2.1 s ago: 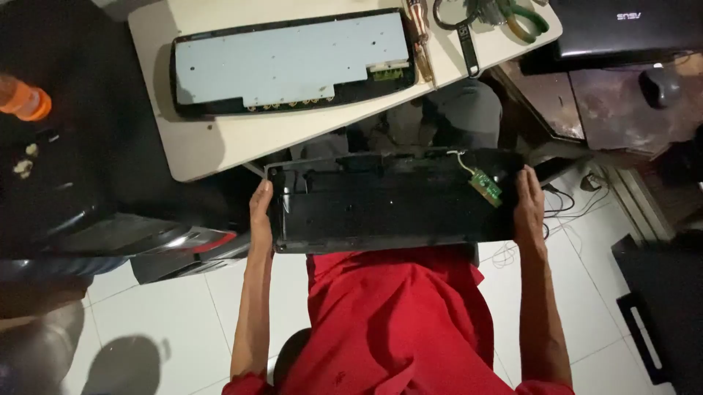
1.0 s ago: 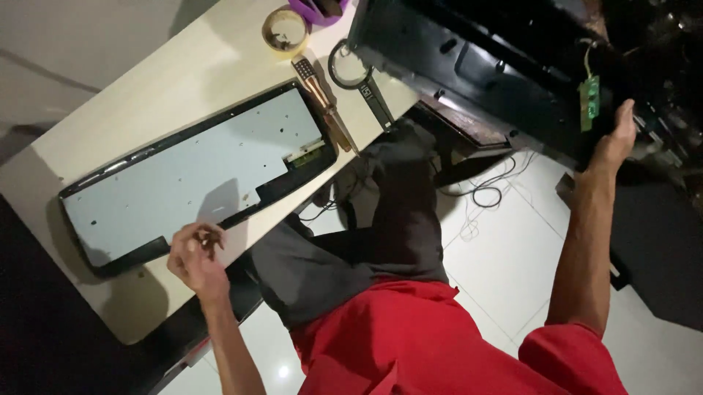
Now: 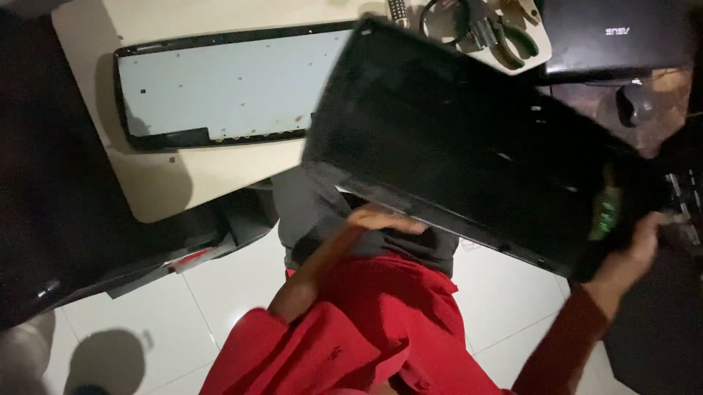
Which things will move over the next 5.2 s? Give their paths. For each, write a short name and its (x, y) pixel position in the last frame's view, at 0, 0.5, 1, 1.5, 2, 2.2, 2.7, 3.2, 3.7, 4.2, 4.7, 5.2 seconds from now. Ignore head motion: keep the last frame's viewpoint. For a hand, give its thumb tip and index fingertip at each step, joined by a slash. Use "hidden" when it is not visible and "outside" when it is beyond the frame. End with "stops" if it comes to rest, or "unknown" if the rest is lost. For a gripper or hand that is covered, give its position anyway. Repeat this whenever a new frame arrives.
black keyboard bottom shell with green circuit board: (478, 148) (391, 160) (428, 82) (346, 32) (350, 110) (402, 144) (367, 54) (297, 87) (389, 114) (303, 73) (339, 116) (310, 29)
black keyboard cable: hidden hidden hidden (402, 156) (428, 195) (437, 208) (405, 189) (418, 162) (435, 126) (393, 95) (394, 138) (354, 31)
left hand: (419, 228)/(417, 211) (368, 212)/(370, 229) (383, 162)/(385, 171) (351, 112)/(346, 84) (323, 166)/(309, 181) (331, 183)/(333, 153) (333, 99)/(353, 94) (307, 153)/(300, 139) (330, 157)/(328, 139) (315, 149)/(317, 133) (290, 162)/(294, 148) (267, 100)/(259, 78)
right hand: (650, 224)/(642, 201) (565, 182)/(560, 165) (431, 155)/(430, 141) (407, 231)/(404, 232) unknown

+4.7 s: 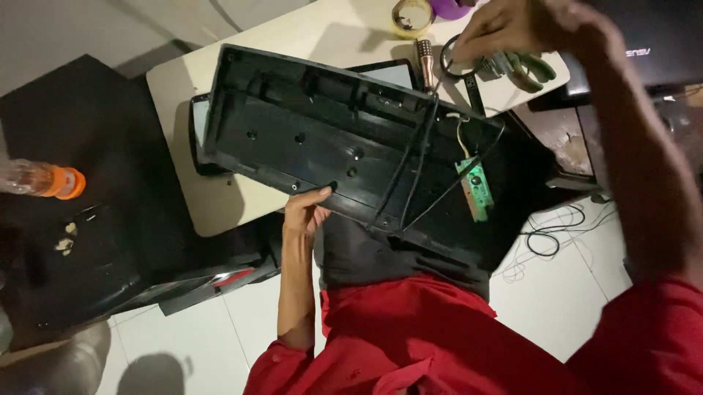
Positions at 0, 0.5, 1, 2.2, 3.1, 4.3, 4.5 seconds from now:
black keyboard bottom shell with green circuit board: (368, 148) (339, 79) (320, 116) (571, 109) (609, 70) (596, 90) (596, 90)
black keyboard cable: (420, 159) (374, 76) (386, 125) (594, 124) (626, 60) (602, 88) (602, 88)
left hand: (327, 189)/(329, 177) (306, 138)/(299, 121) (320, 149)/(307, 145) (427, 135)/(442, 116) (350, 201)/(359, 170) (387, 214)/(401, 187) (378, 213)/(393, 187)
right hand: (468, 51)/(464, 57) (402, 181)/(384, 179) (421, 93)/(423, 92) (625, 144)/(639, 115) (652, 80)/(662, 73) (659, 120)/(673, 87) (661, 110)/(682, 81)

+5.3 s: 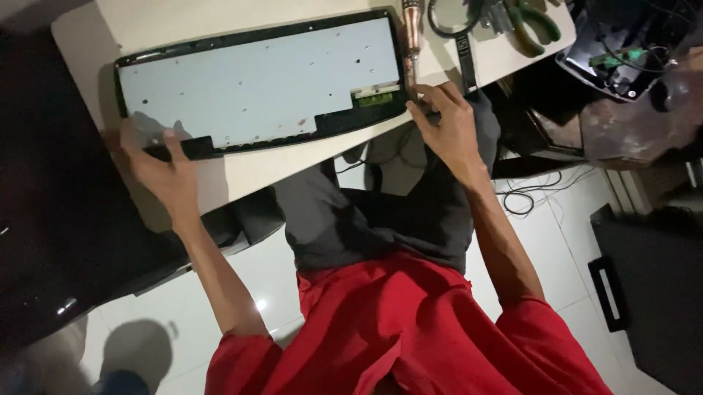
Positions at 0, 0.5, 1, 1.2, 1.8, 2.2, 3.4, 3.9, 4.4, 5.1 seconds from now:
screwdriver with American flag handle: (412, 27) (412, 27) (411, 28) (417, 24) (417, 22) (422, 13) (455, 14) (514, 42) (532, 50) (509, 39)
black magnifying glass: (458, 31) (458, 31) (458, 31) (458, 31) (458, 31) (458, 31) (458, 31) (456, 32) (455, 45) (453, 40)
left hand: (172, 132)/(131, 120) (145, 148)/(113, 141) (160, 167)/(133, 162) (173, 172)/(139, 165) (208, 166)/(161, 156) (264, 154)/(222, 134) (382, 105)/(388, 97) (437, 46)/outside (443, 61)/outside (409, 34)/outside
right hand: (412, 106)/(415, 87) (415, 101)/(410, 75) (415, 85)/(412, 66) (422, 75)/(424, 58) (421, 78)/(426, 69) (428, 72)/(434, 67) (438, 77)/(440, 68) (479, 114)/(479, 98) (484, 121)/(486, 106) (468, 97)/(475, 102)

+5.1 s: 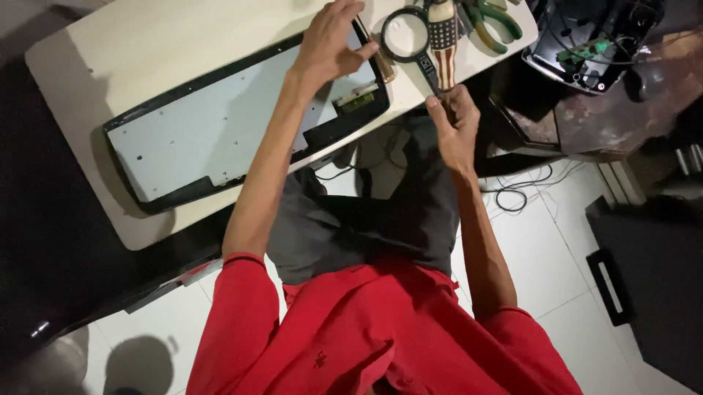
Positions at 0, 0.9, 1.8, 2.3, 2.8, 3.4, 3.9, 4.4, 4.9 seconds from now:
screwdriver with American flag handle: (444, 44) (428, 33) (468, 5) outside stops
small screwdriver with amber handle: (382, 64) (384, 76) (379, 72) (379, 68) (389, 41) (387, 19) (351, 15) (339, 17) (322, 14)
left hand: (372, 45)/(366, 4) (363, 28)/(352, 16) (350, 33)/(349, 20) (352, 35)/(351, 20) (347, 38)/(352, 32) (318, 49)/(326, 33) (316, 58)/(330, 42) (321, 50)/(335, 54) (337, 53)/(331, 57)
right hand: (431, 101)/(438, 106) (435, 58)/(440, 42) (474, 11)/outside (383, 75)/(388, 58) (377, 49)/(386, 36) (387, 20)/(388, 19) (344, 16)/(360, 7) (337, 16)/(350, 1) (323, 17)/(339, 0)

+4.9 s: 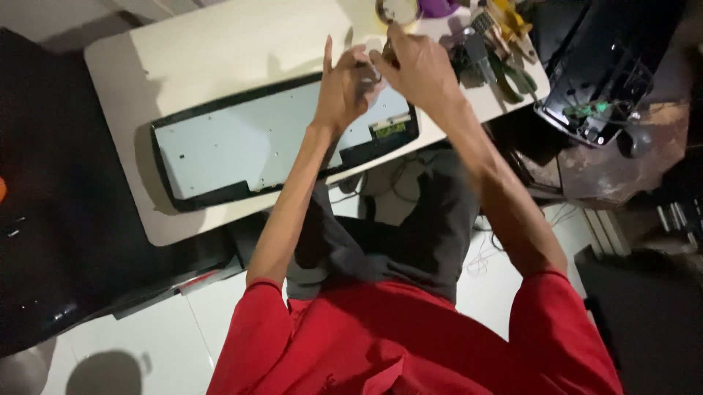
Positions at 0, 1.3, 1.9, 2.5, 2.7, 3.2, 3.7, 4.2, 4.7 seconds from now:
small screwdriver with amber handle: (389, 53) (382, 67) (375, 56) (376, 50) (376, 49) (377, 44) (451, 83) (432, 92) (421, 81)
left hand: (379, 86)/(373, 88) (376, 84)/(374, 86) (368, 89)/(376, 77) (368, 83)/(369, 85) (368, 82)/(370, 78) (373, 89)/(373, 89) (367, 66)/(374, 57) (383, 98)/(394, 98) (397, 113)/(401, 102)
right hand: (377, 54)/(393, 42) (384, 28)/(386, 61) (380, 17)/(370, 39) (372, 27)/(365, 43) (366, 37)/(362, 56) (374, 39)/(370, 51) (427, 83)/(436, 71) (420, 82)/(426, 95) (397, 78)/(407, 83)

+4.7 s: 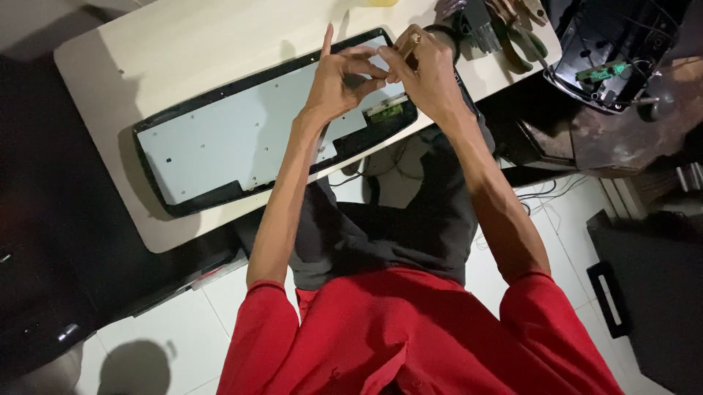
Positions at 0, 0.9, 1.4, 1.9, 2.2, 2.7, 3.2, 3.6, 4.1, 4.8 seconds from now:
screwdriver with American flag handle: (503, 11) (503, 11) (503, 11) (503, 11) (503, 11) (503, 11) (503, 11) (503, 11) (502, 11) (529, 21)
small screwdriver with amber handle: (409, 53) (379, 54) (374, 62) (384, 63) (402, 67) (432, 74) (475, 64) (481, 64) (478, 71) (478, 71)
left hand: (385, 90)/(388, 78) (374, 78)/(377, 84) (373, 78)/(368, 90) (374, 88)/(376, 88) (375, 84)/(373, 89) (384, 70)/(384, 66) (375, 59)/(383, 45) (376, 61)/(380, 45) (376, 64)/(380, 50) (370, 60)/(376, 47)
right hand: (380, 52)/(392, 56) (390, 16)/(369, 49) (372, 21)/(391, 65) (391, 23)/(391, 59) (375, 22)/(381, 49) (419, 76)/(421, 67) (469, 63)/(473, 48) (471, 63)/(479, 58) (519, 38)/(527, 39) (501, 50)/(509, 27)

